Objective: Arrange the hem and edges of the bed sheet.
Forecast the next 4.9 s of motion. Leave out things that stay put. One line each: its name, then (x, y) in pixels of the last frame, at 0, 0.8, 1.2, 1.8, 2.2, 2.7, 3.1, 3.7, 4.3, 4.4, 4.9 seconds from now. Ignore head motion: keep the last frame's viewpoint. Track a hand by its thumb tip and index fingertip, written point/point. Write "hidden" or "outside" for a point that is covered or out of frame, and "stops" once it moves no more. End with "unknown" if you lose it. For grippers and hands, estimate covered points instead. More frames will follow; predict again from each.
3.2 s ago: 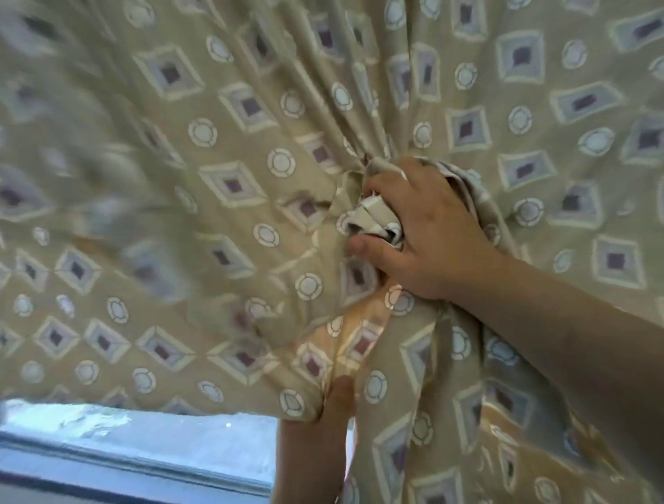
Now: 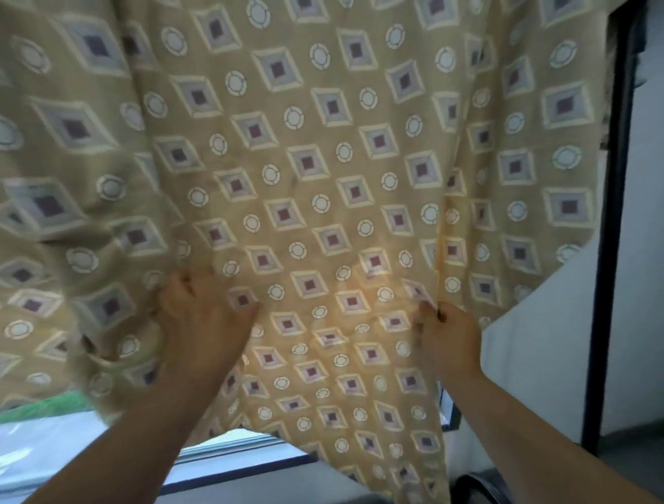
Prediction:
beige diamond-patterned bed sheet: (301, 208) (384, 122) (420, 8) outside outside outside outside outside outside (577, 11) (578, 11)
right hand: (428, 301)/(426, 325) (574, 202)/(606, 189) (630, 37)/(610, 39) (525, 74)/(514, 76) (563, 39)/(547, 53) outside (658, 104)/(641, 96) outside outside outside outside

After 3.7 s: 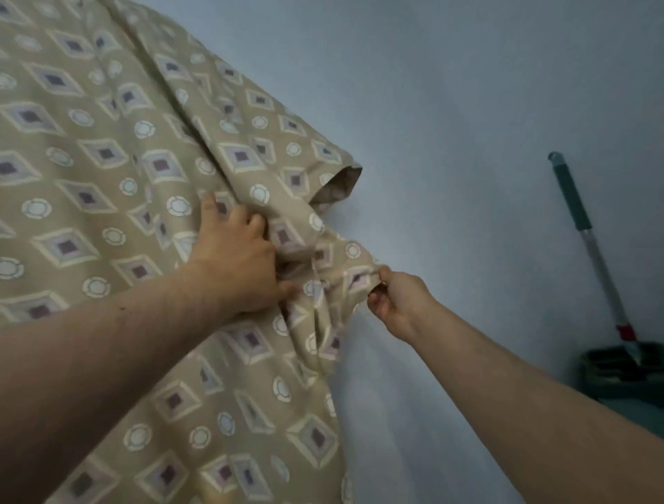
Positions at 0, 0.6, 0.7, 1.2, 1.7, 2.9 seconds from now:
beige diamond-patterned bed sheet: (156, 229) (212, 284) (210, 289) (205, 294) (158, 253) outside
left hand: (301, 284)/(266, 240) (223, 250)/(236, 240) (223, 249)/(236, 239) (269, 258)/(244, 231) (255, 246)/(249, 238) unknown
right hand: (379, 273)/(369, 273) (424, 249)/(425, 254) (358, 285)/(376, 247) (444, 255)/(436, 252) (509, 244)/(464, 252) outside

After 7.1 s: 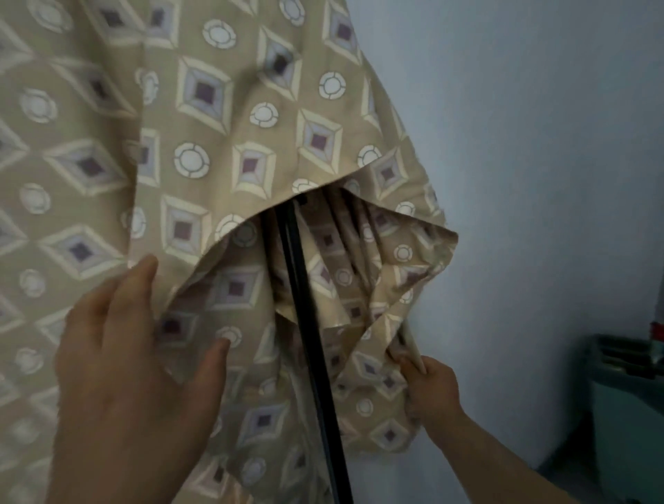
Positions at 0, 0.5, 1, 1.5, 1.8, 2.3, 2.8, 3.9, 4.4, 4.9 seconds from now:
beige diamond-patterned bed sheet: (197, 229) (67, 215) outside (78, 204) (134, 196) (199, 252) (102, 251) (26, 225) (14, 258) (51, 253)
left hand: (237, 335)/(180, 243) (138, 314)/(146, 319) (269, 290)/(310, 261) (299, 313)/(299, 218) (375, 255)/(319, 163) unknown
right hand: (403, 358)/(397, 374) (304, 393)/(306, 360) (252, 381)/(261, 327) (389, 317)/(386, 306) (336, 363)/(316, 349) (319, 402)/(310, 358) (141, 389)/(255, 291) (250, 373)/(244, 368) (200, 378)/(203, 408) (201, 404)/(216, 437)

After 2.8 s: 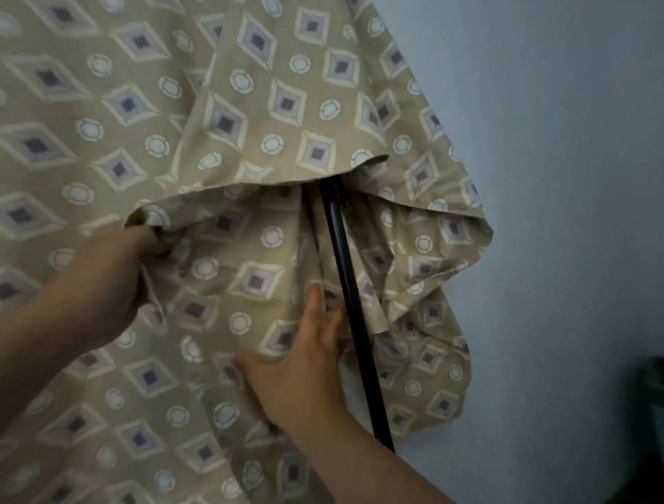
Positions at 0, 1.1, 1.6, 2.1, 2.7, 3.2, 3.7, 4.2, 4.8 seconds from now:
beige diamond-patterned bed sheet: (207, 239) (155, 225) (157, 242) (172, 242) (173, 224) (189, 240) (212, 301) (213, 304) (189, 301)
left hand: (163, 259)/(173, 241) (188, 264)/(197, 236) (234, 288)/(236, 248) (229, 293)/(226, 261) (226, 304)/(212, 243) (225, 378)/(215, 312) (212, 483)/(214, 425) (210, 492)/(229, 423) (247, 448)/(208, 384)
right hand: (230, 346)/(313, 277) (303, 356)/(296, 354) (269, 347)/(271, 373) (265, 378)/(279, 403) (291, 418)/(298, 432) (298, 491)/outside outside (331, 465)/(324, 481) outside

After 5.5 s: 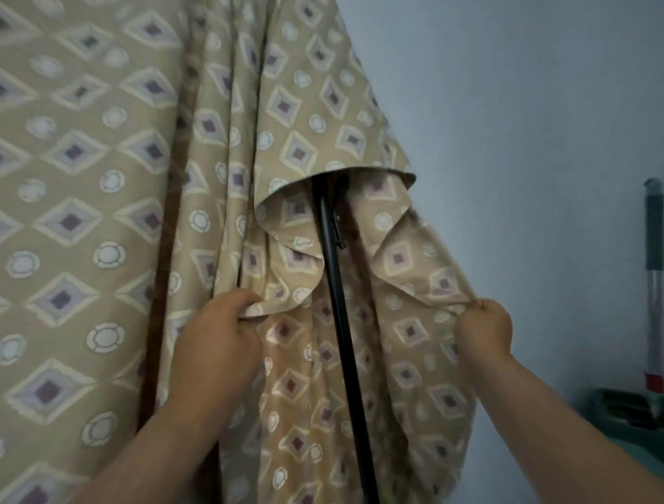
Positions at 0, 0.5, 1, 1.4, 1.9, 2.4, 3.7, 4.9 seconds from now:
beige diamond-patterned bed sheet: (202, 239) (218, 245) (129, 141) (129, 141) outside (100, 119) (337, 88) (393, 67)
left hand: (245, 319)/(268, 301) (378, 315)/(395, 305) (277, 281)/(288, 316) outside outside outside outside outside
right hand: (471, 311)/(457, 310) (426, 296)/(403, 312) (331, 175)/(325, 153) outside outside/(319, 33) (389, 133)/(385, 133) outside outside

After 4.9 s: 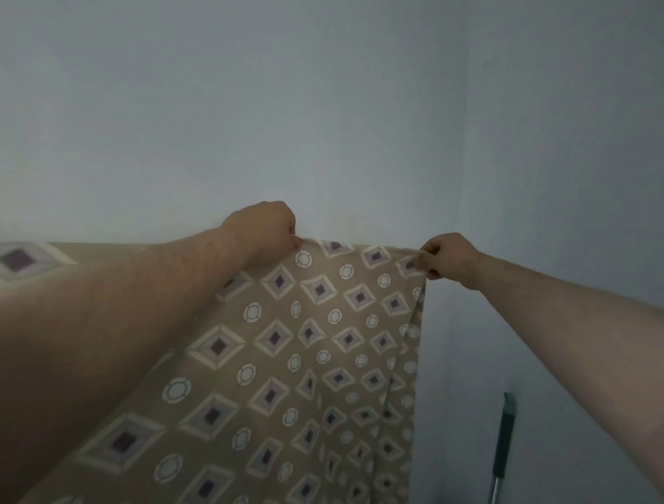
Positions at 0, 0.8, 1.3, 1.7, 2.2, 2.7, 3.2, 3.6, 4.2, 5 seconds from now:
beige diamond-patterned bed sheet: (270, 385) (237, 398) (244, 387) (239, 385) (210, 399) (172, 426) outside outside stops
left hand: (297, 235)/(281, 244) (280, 235)/(257, 234) (279, 246)/(252, 245) (268, 247)/(247, 239) (226, 288)/(214, 264) (216, 281)/(208, 274) (79, 290)/(90, 292) unknown
right hand: (415, 263)/(422, 268) (401, 237)/(397, 235) (397, 206)/(395, 208) (393, 231)/(393, 235) (398, 254)/(396, 257) (376, 286)/(377, 279) (105, 291)/(100, 285) outside unknown

